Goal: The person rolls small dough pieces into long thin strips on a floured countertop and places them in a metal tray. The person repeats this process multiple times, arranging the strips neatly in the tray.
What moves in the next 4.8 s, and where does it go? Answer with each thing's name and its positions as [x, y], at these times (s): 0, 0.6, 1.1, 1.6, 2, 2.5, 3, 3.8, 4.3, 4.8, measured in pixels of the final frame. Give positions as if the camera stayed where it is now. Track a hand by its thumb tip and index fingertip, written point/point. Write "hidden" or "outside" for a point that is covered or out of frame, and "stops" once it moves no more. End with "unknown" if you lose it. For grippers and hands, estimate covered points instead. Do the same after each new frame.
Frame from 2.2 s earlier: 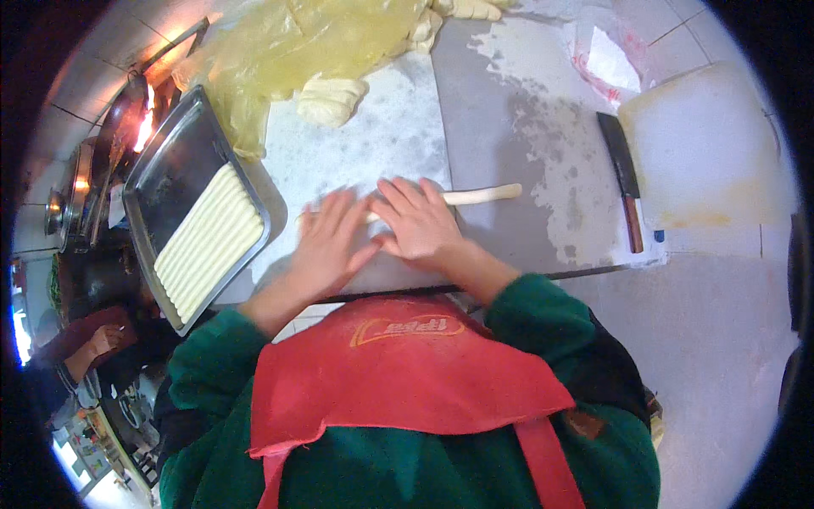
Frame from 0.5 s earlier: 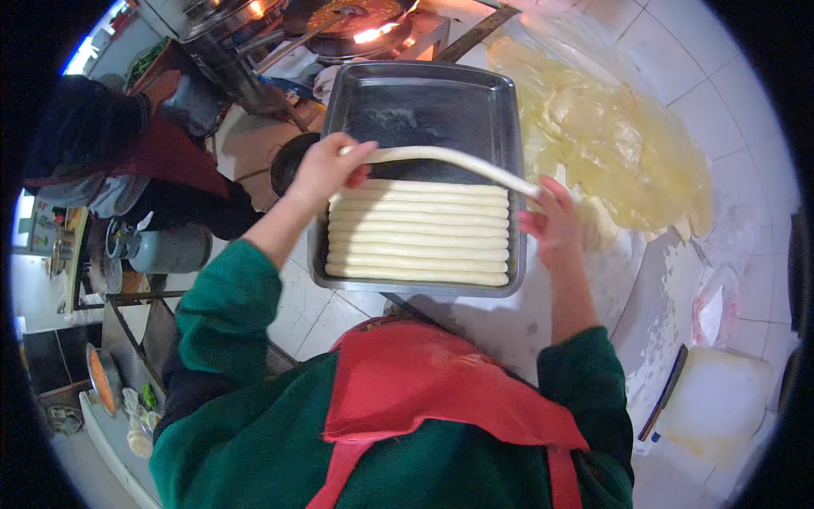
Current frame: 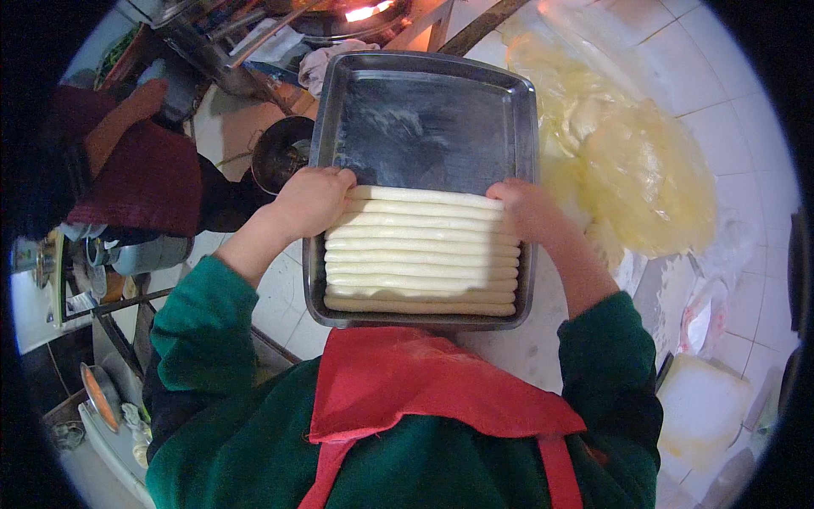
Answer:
dough strip: [422, 196] [439, 207] [431, 207] stops
dough strip: [608, 245] [608, 245] [600, 249] [642, 278] [622, 333] [621, 324] [596, 359] [552, 366] [564, 357] [566, 366]
left hand: [349, 197]/[345, 187] [352, 219]/[354, 200] [502, 207]/[498, 191] [518, 252]/[522, 229] [518, 353]/[524, 343] [538, 338]/[541, 322] [546, 362]/[548, 347] [507, 352]/[534, 317] [508, 351]/[538, 319] [530, 350]/[556, 325]
right hand: [501, 199]/[487, 189] [521, 220]/[520, 212] [600, 235]/[607, 241] [621, 286]/[639, 279] [621, 321]/[635, 312] [600, 318]/[623, 312] [631, 335]/[626, 328] [580, 378]/[602, 362] [540, 356]/[559, 334] [585, 376]/[608, 362]

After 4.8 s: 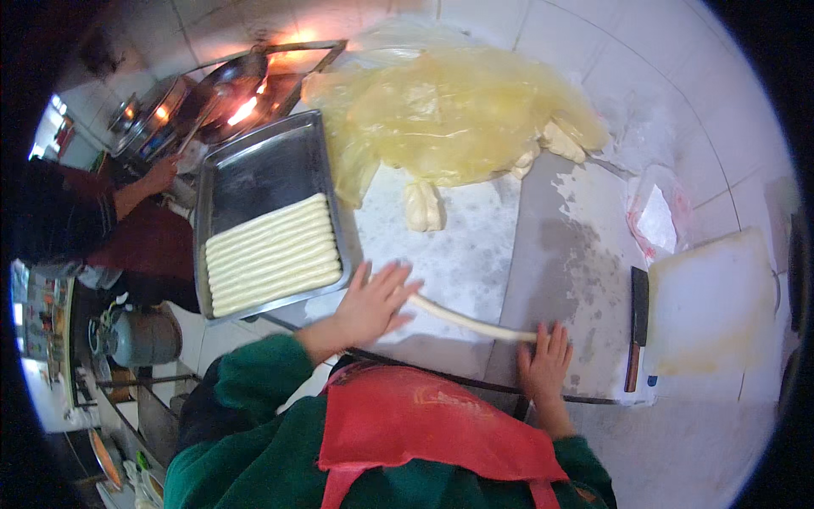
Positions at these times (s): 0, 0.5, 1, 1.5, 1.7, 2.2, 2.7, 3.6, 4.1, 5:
dough strip: [468, 323] [473, 328] [267, 212] [274, 215] [262, 216] [280, 214] [266, 213] stops
dough strip: [431, 205] [431, 205] [431, 205] [431, 205] [431, 205] [427, 202] [485, 260] [559, 282] [561, 250] [474, 296]
dough strip: [415, 206] [415, 206] [415, 206] [415, 206] [415, 206] [413, 208] [466, 255] [451, 194] stops
left hand: [415, 319]/[426, 282] [413, 314]/[406, 300] [224, 227]/[222, 225] [248, 230]/[246, 227] [273, 221]/[277, 208] [251, 228]/[252, 220] [364, 188]/[367, 180] [423, 303]/[434, 273] [423, 300]/[431, 270] [486, 305]/[490, 282]
right hand: [523, 336]/[544, 309] [538, 320]/[545, 315] [329, 172]/[338, 172] [325, 202]/[328, 205] [304, 207]/[306, 208] [395, 184]/[405, 178] [498, 229]/[479, 222] [551, 265]/[567, 254] [534, 268]/[559, 249] [471, 304]/[495, 272]

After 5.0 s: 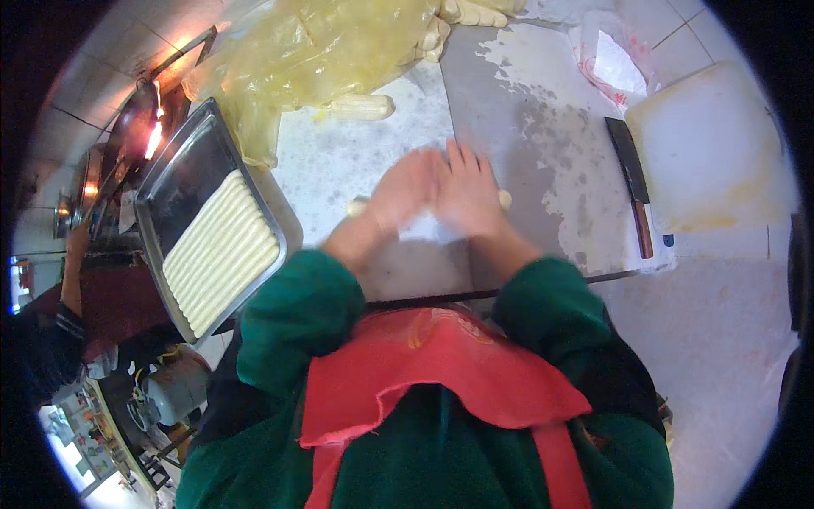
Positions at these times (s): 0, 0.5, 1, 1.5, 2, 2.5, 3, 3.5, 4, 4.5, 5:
dough strip: [430, 202] [434, 242] [421, 215] [434, 227] [441, 238] [188, 210] [206, 213] [204, 217] [196, 217] stops
dough strip: [361, 108] [361, 108] [361, 108] [361, 108] [361, 108] [361, 108] [361, 108] [361, 108] [377, 117] [488, 240] [485, 208]
left hand: [445, 207]/[442, 180] [364, 257]/[342, 212] [363, 262]/[353, 214] [403, 244]/[398, 200] [379, 243]/[367, 232] [163, 241]/[168, 246] [187, 246]/[186, 240] [189, 249]/[187, 238] [252, 174]/[254, 160] [339, 232]/[349, 213] [357, 250]/[367, 235]
right hand: [433, 212]/[445, 168] [509, 231]/[522, 195] [396, 251]/[388, 207] [513, 233]/[522, 195] [541, 224]/[548, 215] [248, 142]/[258, 139] [257, 165]/[255, 168] [244, 179]/[245, 179] [376, 124]/[391, 95] [486, 207]/[498, 177] [473, 220]/[481, 179]

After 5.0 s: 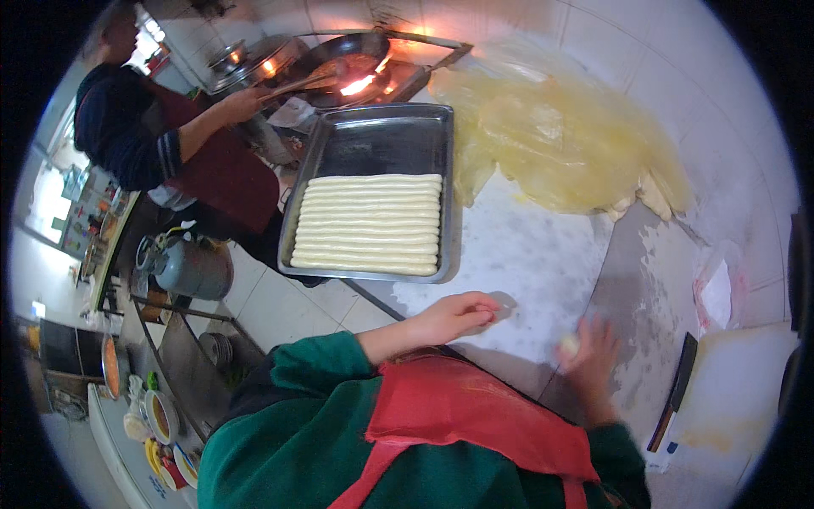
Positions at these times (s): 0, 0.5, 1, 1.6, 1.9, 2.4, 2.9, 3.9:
dough strip: [575, 347] [584, 298] [550, 333] [516, 359] [543, 306] [538, 314] [528, 338] [377, 176]
left hand: [487, 315]/[497, 309] [565, 339]/[565, 328] [536, 331]/[543, 304] [457, 339]/[468, 299] [492, 280]/[499, 247] [527, 348]/[551, 316] [464, 340]/[476, 314] [335, 180]/[335, 178]
right hand: [559, 350]/[584, 325] [586, 291]/[588, 288] [572, 307]/[582, 285] [560, 385]/[585, 363] [563, 311]/[581, 297] [575, 326]/[592, 306] [575, 379]/[590, 357] [430, 164]/[428, 156]

